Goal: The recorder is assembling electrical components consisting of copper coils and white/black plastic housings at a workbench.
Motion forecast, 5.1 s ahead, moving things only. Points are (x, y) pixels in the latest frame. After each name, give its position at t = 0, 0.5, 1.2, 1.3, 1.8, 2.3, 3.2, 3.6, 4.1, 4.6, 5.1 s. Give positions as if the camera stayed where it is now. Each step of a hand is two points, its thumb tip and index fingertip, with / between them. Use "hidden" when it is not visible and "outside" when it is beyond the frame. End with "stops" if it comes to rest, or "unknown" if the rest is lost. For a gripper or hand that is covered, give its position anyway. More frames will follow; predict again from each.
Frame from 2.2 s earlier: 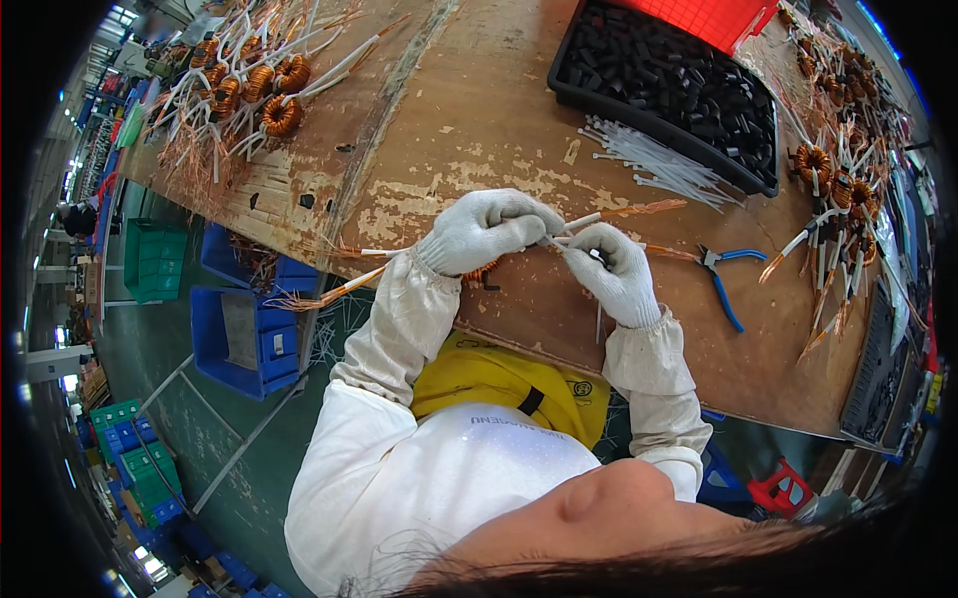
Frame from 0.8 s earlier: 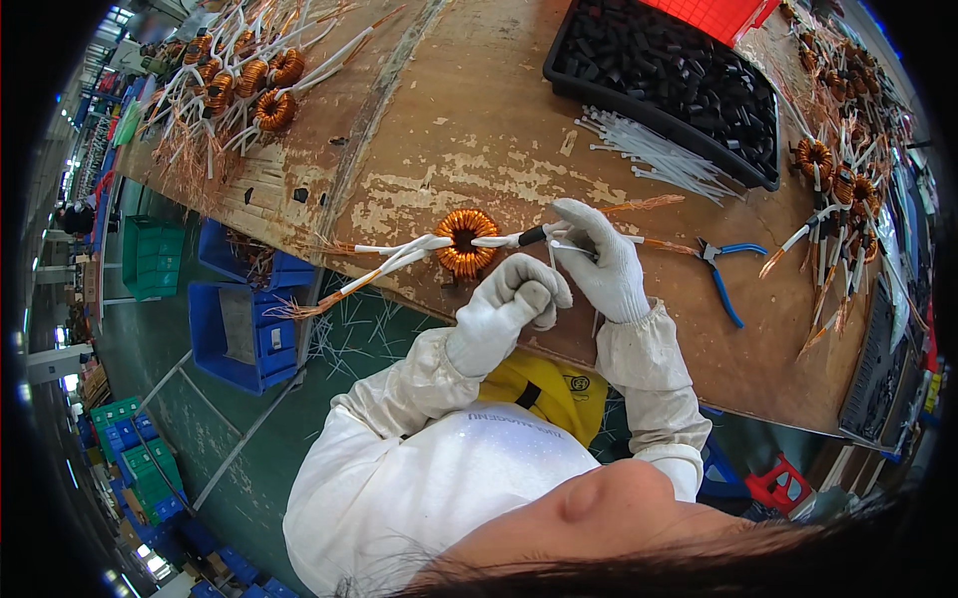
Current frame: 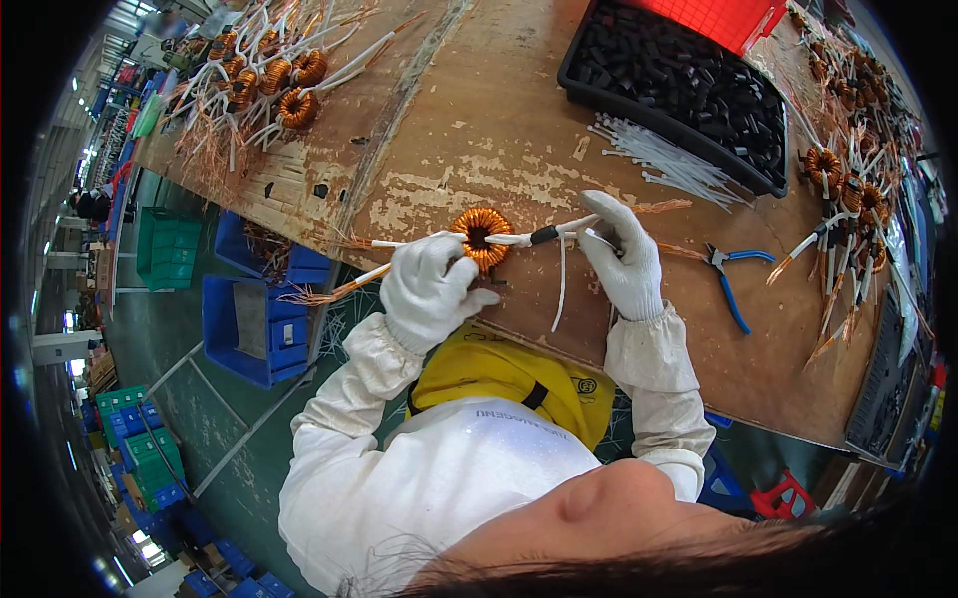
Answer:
copper toroid coil with white sleeved leads: (479, 238) (480, 231) (474, 229) (474, 230) (475, 232) (484, 239) (482, 243) (481, 246) (487, 231) (487, 231) (475, 219)
white cable tie: (561, 284) (561, 267) (540, 165) (544, 168) (542, 164) (538, 146) (538, 146) (539, 150) (537, 148) hidden hidden
white cable tie: hidden hidden (577, 234) (575, 232) (518, 282) (579, 216) (565, 207) (563, 219) (564, 213) hidden hidden
left hand: (489, 298)/(477, 277) (461, 281)/(456, 267) (467, 195)/(470, 176) (519, 223)/(525, 202) (500, 181)/(507, 184) (556, 189)/(554, 177) (541, 187)/(547, 178) (546, 197)/(560, 193) (556, 202)/(567, 196) (556, 215)/(553, 205) (552, 222)/(549, 211)
right hand: (583, 239)/(586, 195) (587, 228)/(591, 194) (564, 242)/(567, 227) (565, 243)/(567, 229) (607, 212)/(603, 199) (581, 233)/(573, 226) (582, 234)/(575, 216) (574, 237)/(570, 233) (573, 229)/(568, 221) (580, 228)/(573, 216) (571, 227)/(568, 217)

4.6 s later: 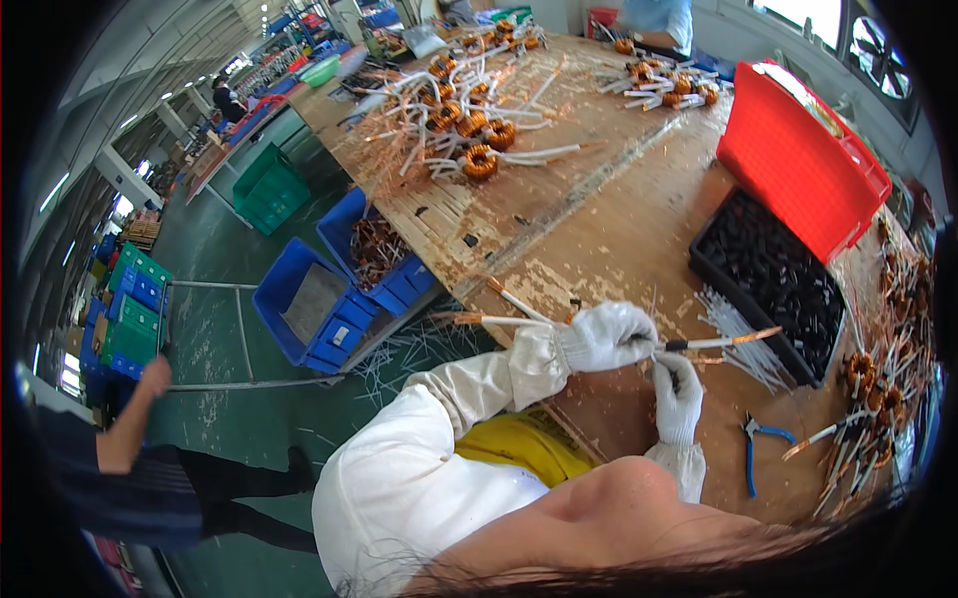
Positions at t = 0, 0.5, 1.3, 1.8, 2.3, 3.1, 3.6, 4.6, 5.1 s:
copper toroid coil with white sleeved leads: (591, 341) (585, 328) (582, 325) (582, 325) (585, 323) (584, 337) (585, 343) (578, 325) (578, 338)
white cable tie: hidden hidden hidden hidden (656, 349) (649, 366) (643, 393) (628, 396) (639, 399)
left hand: (649, 350)/(650, 341) (644, 354)/(646, 344) (642, 354)/(644, 346) (639, 360)/(643, 354) (631, 363)/(646, 355) (626, 412)/(639, 412) (647, 350)/(655, 343) (648, 355)/(649, 347) (651, 326)/(661, 318)
right hand: (659, 368)/(657, 357) (650, 366)/(651, 358) (649, 368)/(649, 360) (644, 372)/(650, 358) (644, 369)/(670, 331) (652, 362)/(673, 333) (683, 357)/(691, 349) (666, 360)/(668, 350) (656, 366)/(671, 339)

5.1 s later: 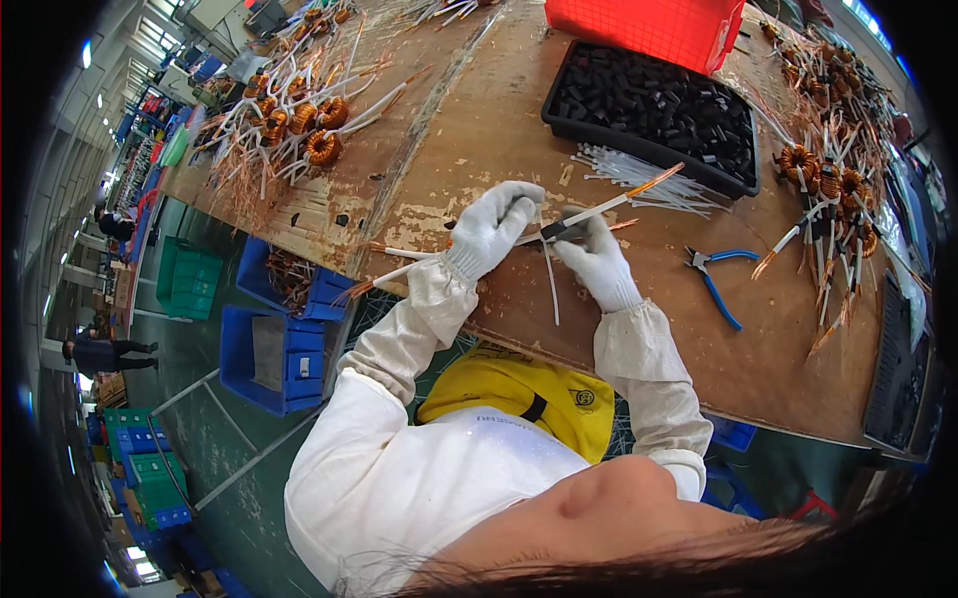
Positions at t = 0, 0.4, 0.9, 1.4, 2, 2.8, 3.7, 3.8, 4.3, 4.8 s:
copper toroid coil with terminal lugs: hidden hidden hidden hidden outside hidden (423, 50) (455, 65) (505, 101) (514, 176)
white cable tie: hidden (585, 308) (587, 241) (585, 177) (594, 177) hidden hidden hidden hidden hidden
left hand: (531, 208)/(540, 195) (586, 244)/(589, 224) (556, 190)/(544, 192) (539, 162)/(536, 151) outside outside (438, 52)/(462, 42) (470, 71)/(485, 42) (435, 45)/(487, 51) (415, 55)/(503, 80)
right hand: (560, 243)/(568, 210) (649, 192)/(584, 183) (582, 222)/(588, 212) (602, 208)/(596, 213) (609, 206)/(600, 209) (659, 199)/(651, 198) (620, 189)/(599, 152) (598, 199)/(584, 170) (590, 249)/(582, 237) (590, 309)/(585, 269)

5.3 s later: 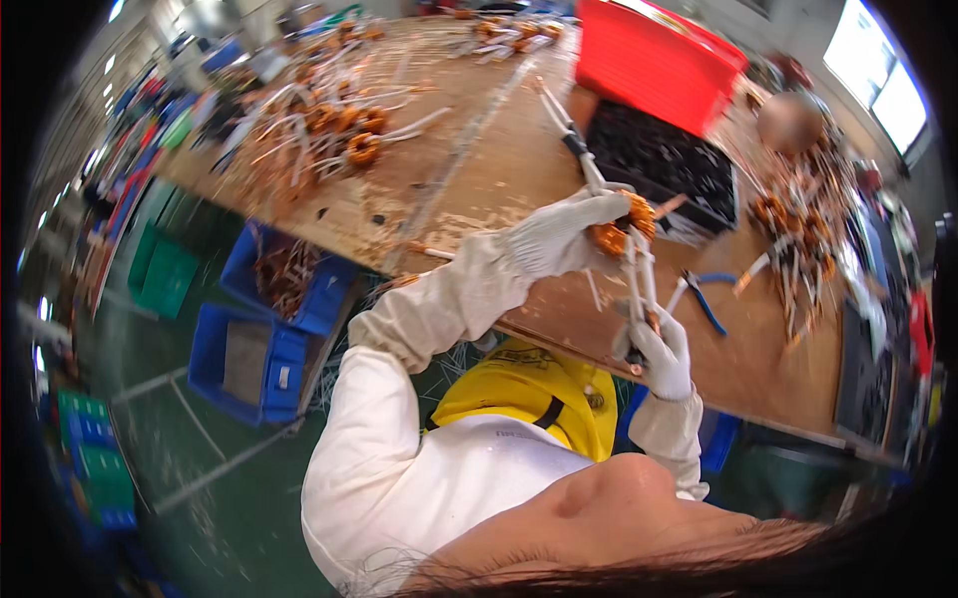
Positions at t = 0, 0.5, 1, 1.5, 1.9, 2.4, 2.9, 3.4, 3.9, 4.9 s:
copper toroid coil with terminal lugs: (623, 224) (741, 292) (756, 335) (759, 346) stops
white cable tie: (677, 293) (769, 379) (715, 327) (665, 286) (619, 255) (613, 246) (606, 236) (606, 237) (614, 238) (623, 279)
left hand: (618, 191)/(640, 199) (734, 270)/(746, 246) (657, 265)/(669, 270) (599, 239)/(600, 235) (593, 233)/(598, 235) (595, 232)/(598, 237) (587, 231)/(598, 222) (588, 232)/(600, 224) (604, 247)/(622, 227) (631, 351)/(647, 349)
right hand: (640, 324)/(625, 305) (712, 382)/(716, 347) (740, 383)/(743, 379) (680, 318)/(674, 315) (629, 279)/(624, 281) (623, 267)/(623, 262) (618, 264)/(610, 260) (608, 255)/(607, 259) (608, 259)/(615, 246) (621, 262)/(633, 235)

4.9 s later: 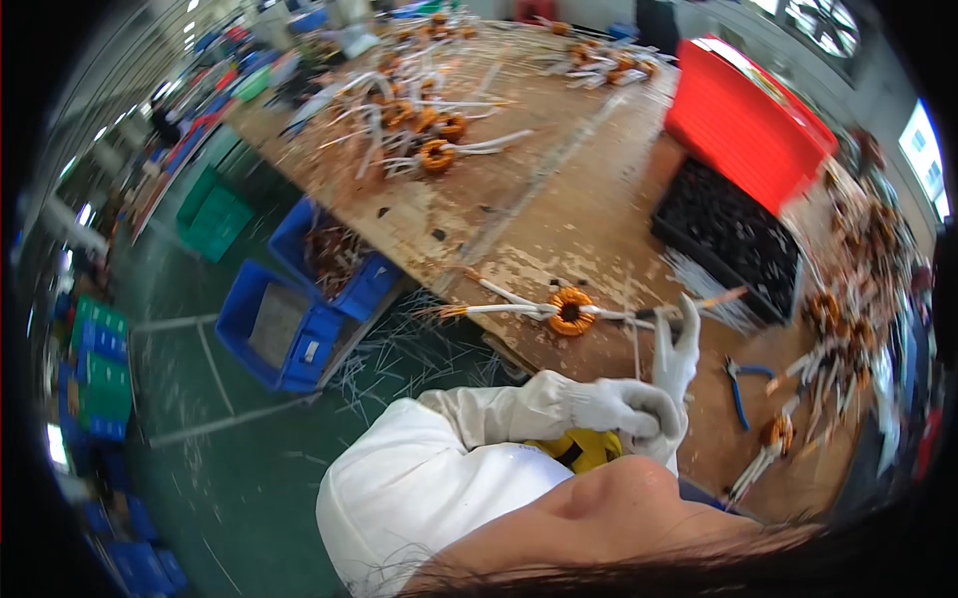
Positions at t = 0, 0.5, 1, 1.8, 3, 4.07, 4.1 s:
copper toroid coil with terminal lugs: (777, 434) (775, 409) (764, 413) (788, 552) hidden hidden hidden
left hand: (650, 420)/(666, 420) (533, 396)/(553, 393) (595, 440)/(613, 439) (853, 532)/(830, 553) unknown
right hand: (660, 321)/(677, 296) (766, 424)/(780, 423) (749, 445)/(758, 447) (795, 566)/(794, 554) unknown

